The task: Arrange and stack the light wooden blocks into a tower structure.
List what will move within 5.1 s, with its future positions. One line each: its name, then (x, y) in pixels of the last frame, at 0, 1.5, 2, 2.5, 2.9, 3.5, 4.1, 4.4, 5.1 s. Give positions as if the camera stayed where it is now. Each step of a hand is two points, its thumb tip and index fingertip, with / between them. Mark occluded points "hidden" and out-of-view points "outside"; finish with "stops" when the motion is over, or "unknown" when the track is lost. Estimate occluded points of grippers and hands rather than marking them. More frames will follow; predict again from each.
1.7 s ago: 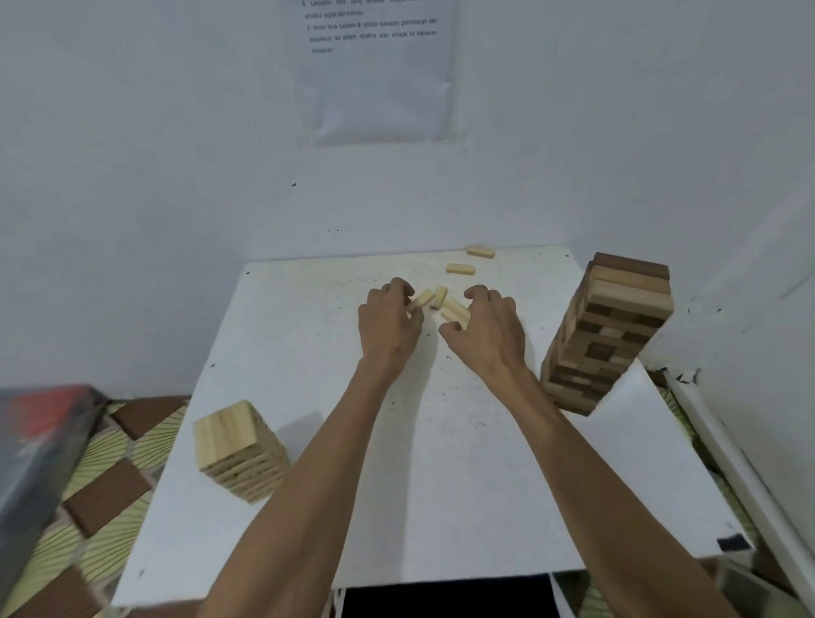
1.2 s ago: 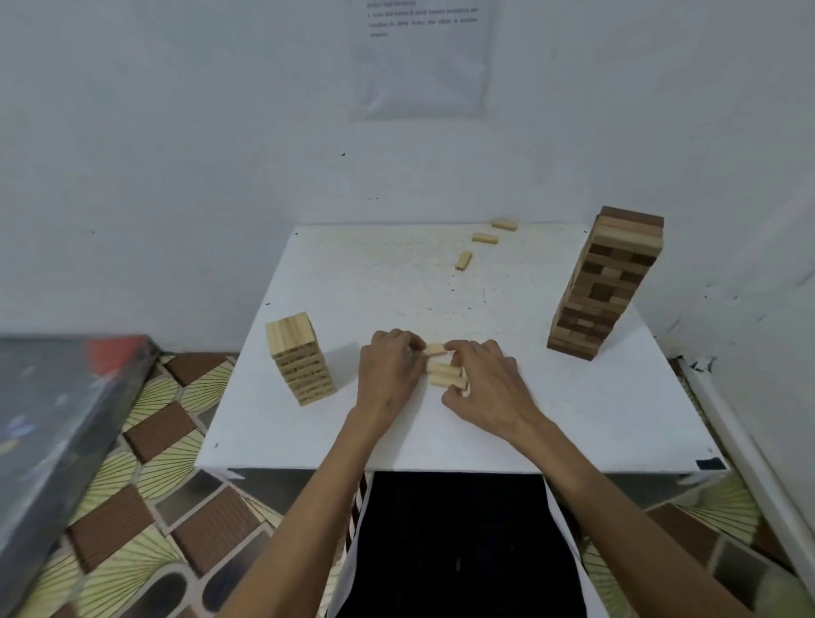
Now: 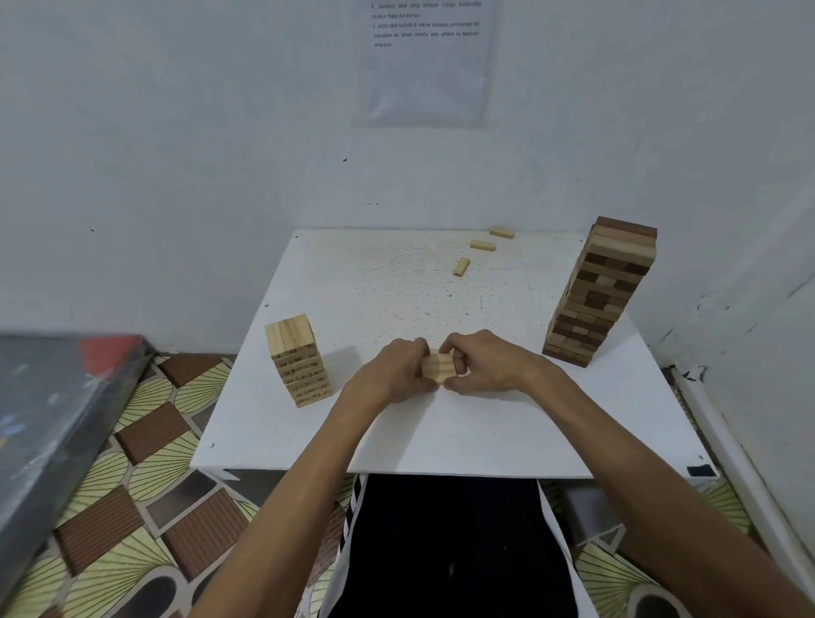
bunch of three light wooden blocks: (439, 367) (286, 318) (286, 325) stops
light wooden block: (461, 266) (461, 266) (461, 266) (461, 266) (461, 266) (462, 265) (462, 263) (457, 257) (443, 269)
light wooden block: (502, 232) (502, 232) (502, 232) (502, 232) (502, 232) (502, 232) (502, 232) (499, 229) (477, 246)
left hand: (432, 382)/(422, 362) (282, 336)/(275, 308) (284, 342)/(274, 313) (285, 350)/(273, 322) (283, 323)/(272, 276) (438, 283)/(439, 267) (465, 267)/(458, 256) (456, 252)/(450, 252) (440, 266)/(435, 269)
right hand: (448, 381)/(443, 354) (298, 335)/(295, 307) (298, 340)/(293, 310) (300, 342)/(294, 313) (302, 306)/(303, 285) (456, 274)/(461, 260) (483, 254)/(495, 242) (489, 249)/(497, 243) (470, 253)/(487, 249)

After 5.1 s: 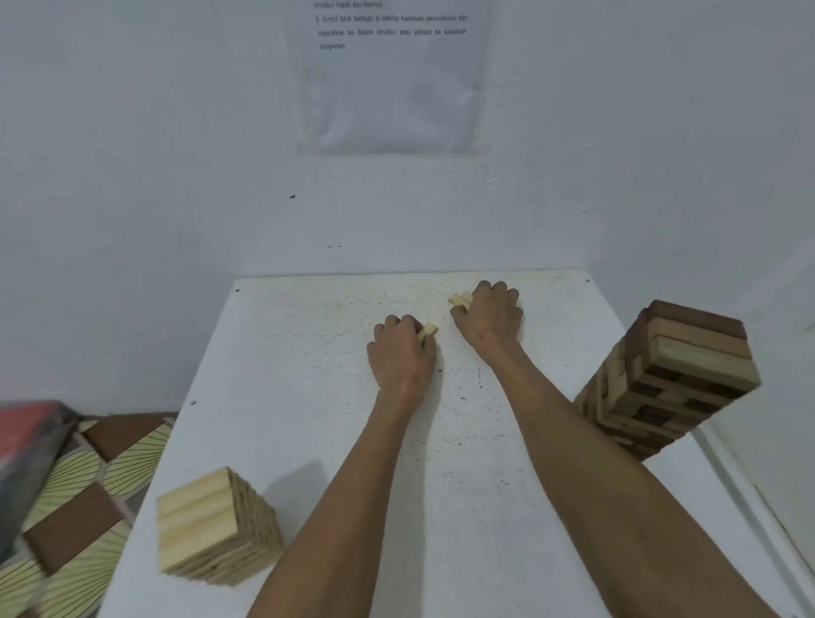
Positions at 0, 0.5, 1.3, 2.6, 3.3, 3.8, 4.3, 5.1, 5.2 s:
light wooden block: (428, 331) (407, 441) (436, 507) (258, 484) (160, 525) (157, 530) (167, 522) stops
light wooden block: (457, 301) (444, 448) (448, 493) (288, 457) (190, 502) (188, 510) (194, 506) stops
light wooden block: (467, 297) (458, 442) (465, 494) (310, 450) (214, 492) (213, 498) (221, 493) stops
left hand: (424, 330)/(417, 331) (408, 437)/(399, 427) (441, 534)/(433, 456) (286, 491)/(285, 427) (188, 545)/(184, 476) (175, 576)/(188, 483) (170, 581)/(169, 476) (173, 598)/(170, 462) (174, 617)/(160, 461)
right hand: (460, 305)/(480, 298) (448, 462)/(459, 403) (451, 532)/(450, 464) (297, 514)/(293, 435) (198, 547)/(196, 472) (200, 548)/(197, 475) (220, 554)/(212, 453) (222, 570)/(216, 441) (247, 573)/(236, 431)

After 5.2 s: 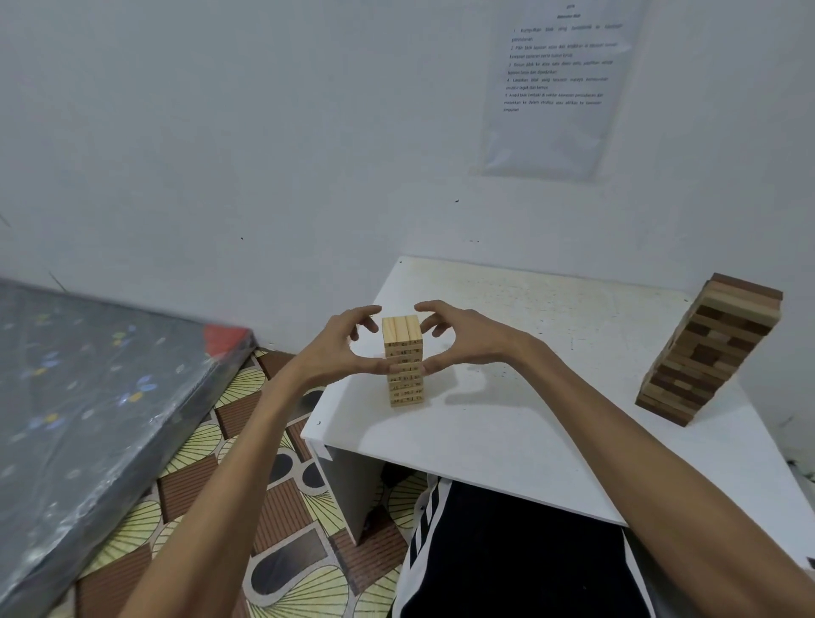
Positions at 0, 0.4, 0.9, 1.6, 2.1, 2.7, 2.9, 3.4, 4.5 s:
light wooden block: (390, 330) (390, 330) (390, 331) (407, 321) (461, 285) (473, 264) stops
light wooden block: (401, 329) (402, 330) (402, 331) (419, 322) (472, 287) (483, 266) stops
light wooden block: (414, 327) (415, 329) (415, 330) (432, 322) (484, 288) (494, 268) stops
small light wooden block tower: (404, 364) (404, 362) (404, 362) (420, 350) (469, 314) (480, 292) stops
left hand: (393, 365)/(381, 311) (400, 408)/(377, 351) (402, 403)/(375, 348) (417, 392)/(390, 337) (462, 348)/(446, 303) (471, 321)/(461, 284) (469, 325)/(459, 282) (454, 256)/(467, 266) (452, 251)/(481, 255)
right hand: (419, 373)/(417, 311) (419, 406)/(421, 340) (417, 404)/(421, 348) (428, 389)/(436, 338) (468, 349)/(484, 307) (477, 324)/(493, 287) (478, 327)/(498, 282) (507, 264)/(493, 269) (510, 259)/(481, 260)

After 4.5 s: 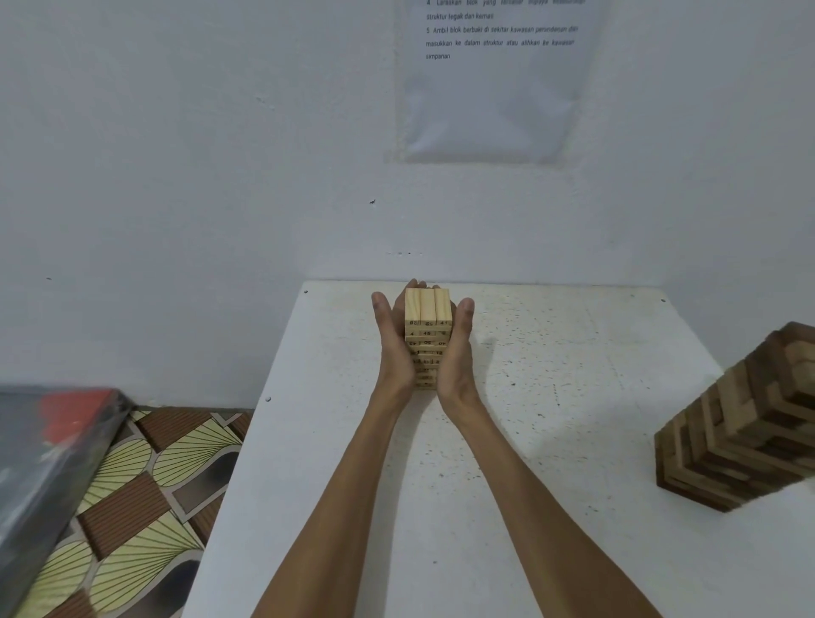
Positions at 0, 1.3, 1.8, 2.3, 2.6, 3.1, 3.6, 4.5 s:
tall dark brown block tower: (744, 420) (744, 420) (744, 420) (749, 417) (739, 412) (629, 367) (562, 328) (556, 318)
left hand: (378, 292)/(420, 285) (618, 522)/(607, 486) (699, 526)/(633, 405) (696, 505)/(649, 390) (690, 500)/(650, 383) (606, 454)/(565, 363) (552, 409)/(517, 356) (520, 337)/(496, 316)
right hand: (467, 299)/(421, 293) (656, 553)/(656, 527) (737, 536)/(795, 468) (721, 517)/(753, 428) (713, 508)/(744, 426) (623, 455)/(641, 373) (565, 412)/(577, 338) (613, 324)/(571, 319)

